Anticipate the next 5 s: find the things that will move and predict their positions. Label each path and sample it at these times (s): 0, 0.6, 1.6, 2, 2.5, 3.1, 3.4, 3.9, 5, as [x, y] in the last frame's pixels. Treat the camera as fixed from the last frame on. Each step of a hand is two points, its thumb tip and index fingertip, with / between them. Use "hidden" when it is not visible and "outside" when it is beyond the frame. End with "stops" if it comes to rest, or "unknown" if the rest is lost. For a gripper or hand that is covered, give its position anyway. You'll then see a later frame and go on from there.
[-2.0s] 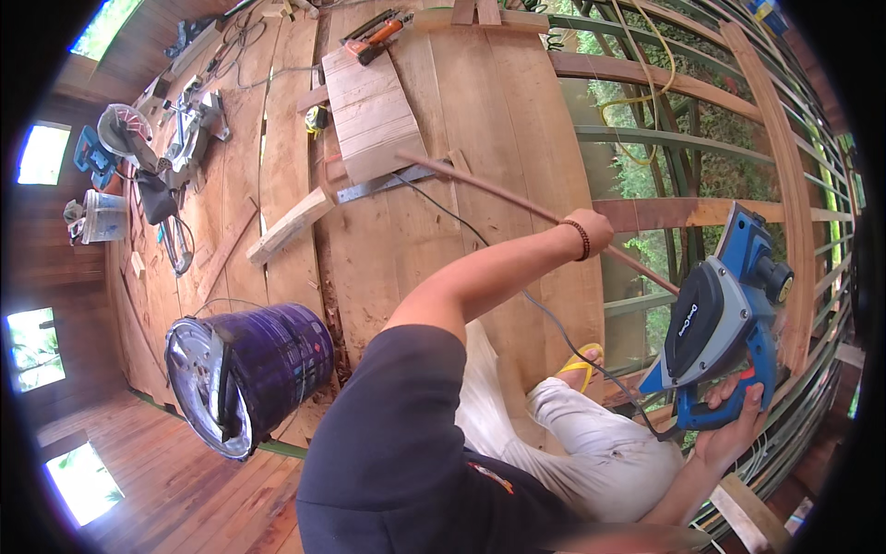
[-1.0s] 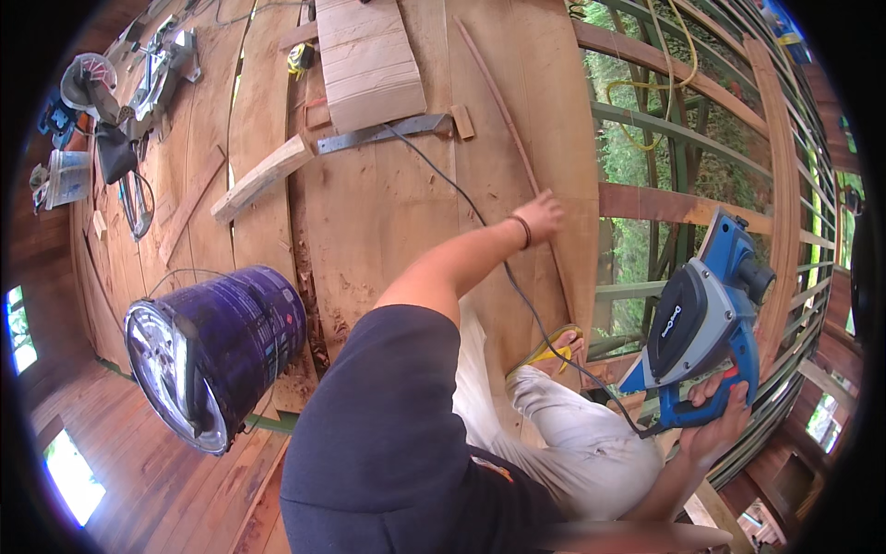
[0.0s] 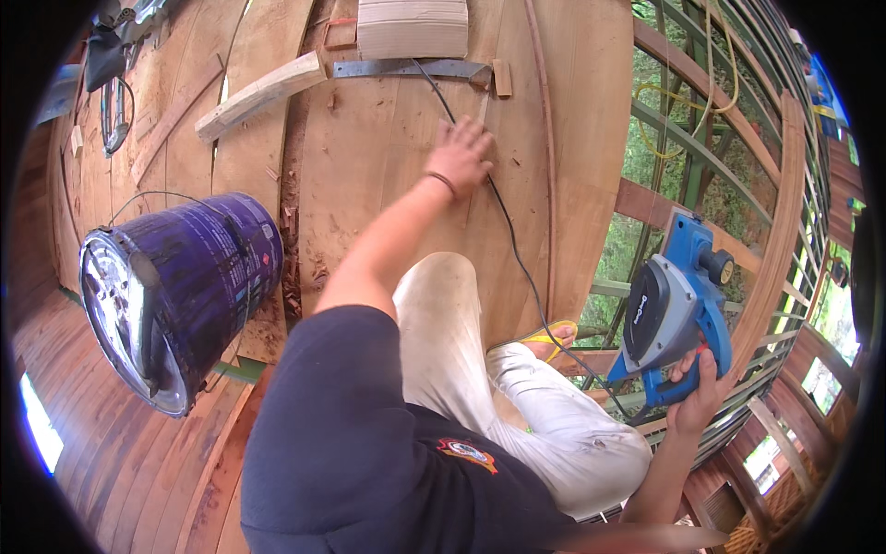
blue electric hand planer: [674, 307] [583, 242] [565, 92] [554, 44] outside [584, 40] [608, 208] [570, 252] [566, 107]
left hand: [489, 167]/[490, 141] [413, 131]/[401, 94] [414, 145]/[403, 104] [416, 147]/[403, 104] [417, 154]/[405, 110] [413, 148]/[404, 105] [404, 136]/[404, 96] [402, 129]/[402, 92] [404, 138]/[402, 98]
right hand: [709, 349]/[704, 335] [596, 266]/[600, 268] [583, 94]/[586, 102] [569, 33]/[574, 43] outside [613, 36]/[614, 47] [628, 224]/[628, 228] [583, 275]/[587, 277] [587, 104]/[589, 111]

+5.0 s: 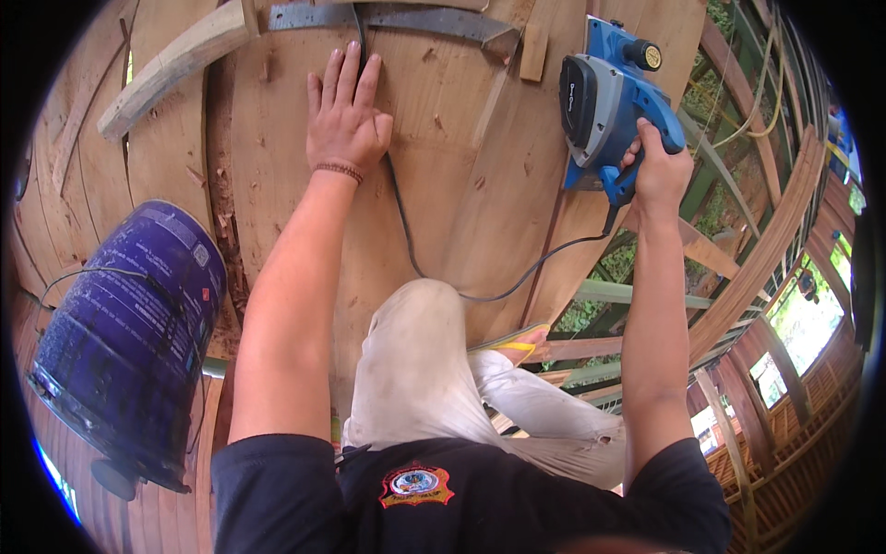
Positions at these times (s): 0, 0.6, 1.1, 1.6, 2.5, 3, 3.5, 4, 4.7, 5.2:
blue electric hand planer: [609, 111] [618, 33] outside [744, 116] [671, 157] outside outside stops
long thin wooden strip: [562, 197] [562, 197] [562, 197] [562, 197] [562, 197] [562, 197] [562, 197] [553, 123] [646, 406] outside
left hand: [374, 111]/[377, 54] [373, 120]/[376, 60] [373, 125]/[376, 65] [375, 114]/[377, 57] [382, 111]/[375, 58] [384, 117]/[379, 60] [387, 117]/[381, 59] [374, 112]/[371, 58] [426, 418]/[401, 378] outside
right hand: [640, 119]/[638, 127] [652, 27]/[650, 38] unknown

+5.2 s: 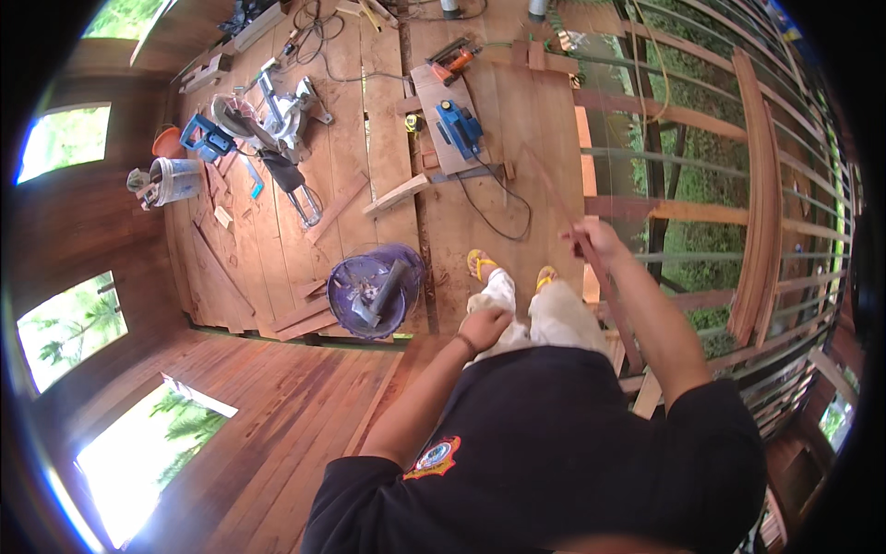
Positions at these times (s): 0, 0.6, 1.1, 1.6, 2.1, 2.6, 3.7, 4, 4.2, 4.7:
long thin wooden strip: [587, 247] [553, 241] [477, 248] [312, 167] [225, 180] [164, 216] outside outside outside hidden
left hand: [509, 316]/[509, 315] [554, 269]/[560, 278] [475, 338]/[477, 339] [361, 363]/[365, 347] [313, 306]/[315, 301] [258, 284]/[257, 282] [235, 521]/[240, 527] outside outside outside
right hand: [576, 225]/[568, 229] [574, 213]/[564, 228] [530, 185]/[527, 162] [346, 150]/[347, 154] [242, 151]/[246, 155] [155, 185]/[158, 192] [254, 468]/[266, 478] [261, 489]/[269, 500] [259, 513]/[271, 520] [275, 539]/[278, 549]

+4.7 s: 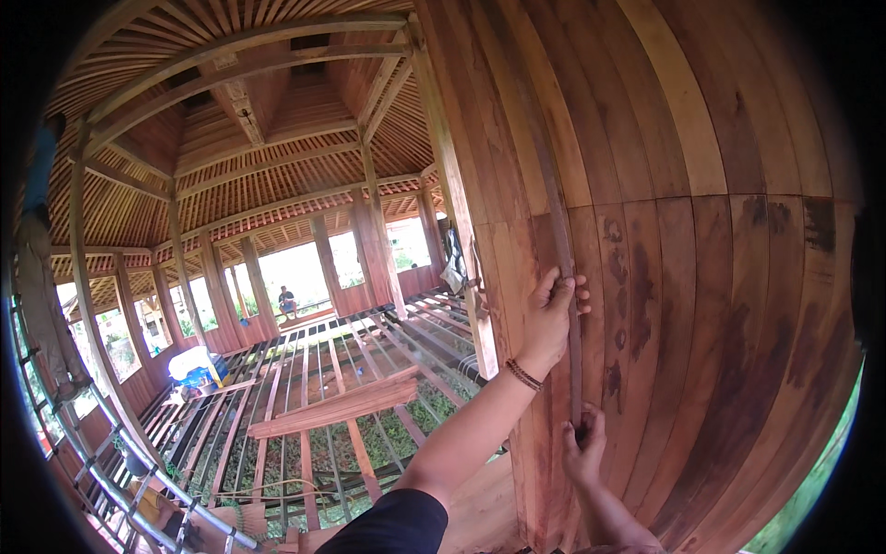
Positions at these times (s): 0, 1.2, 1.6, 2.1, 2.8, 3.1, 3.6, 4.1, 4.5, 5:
long thin wooden strip: [559, 229] [523, 100] [527, 121] stops
left hand: [568, 279]/[572, 268] [530, 123]/[518, 100] [524, 117]/[512, 101] [524, 114]/[509, 97] [523, 117]/[512, 94] stops
right hand: [569, 424]/[580, 410] [539, 196]/[544, 191] [543, 230]/[535, 222] [540, 227]/[532, 215] [531, 231]/[531, 217] [531, 230]/[531, 217] [530, 233]/[527, 216] [533, 231]/[532, 217] [526, 228]/[528, 216] [521, 237]/[533, 214]

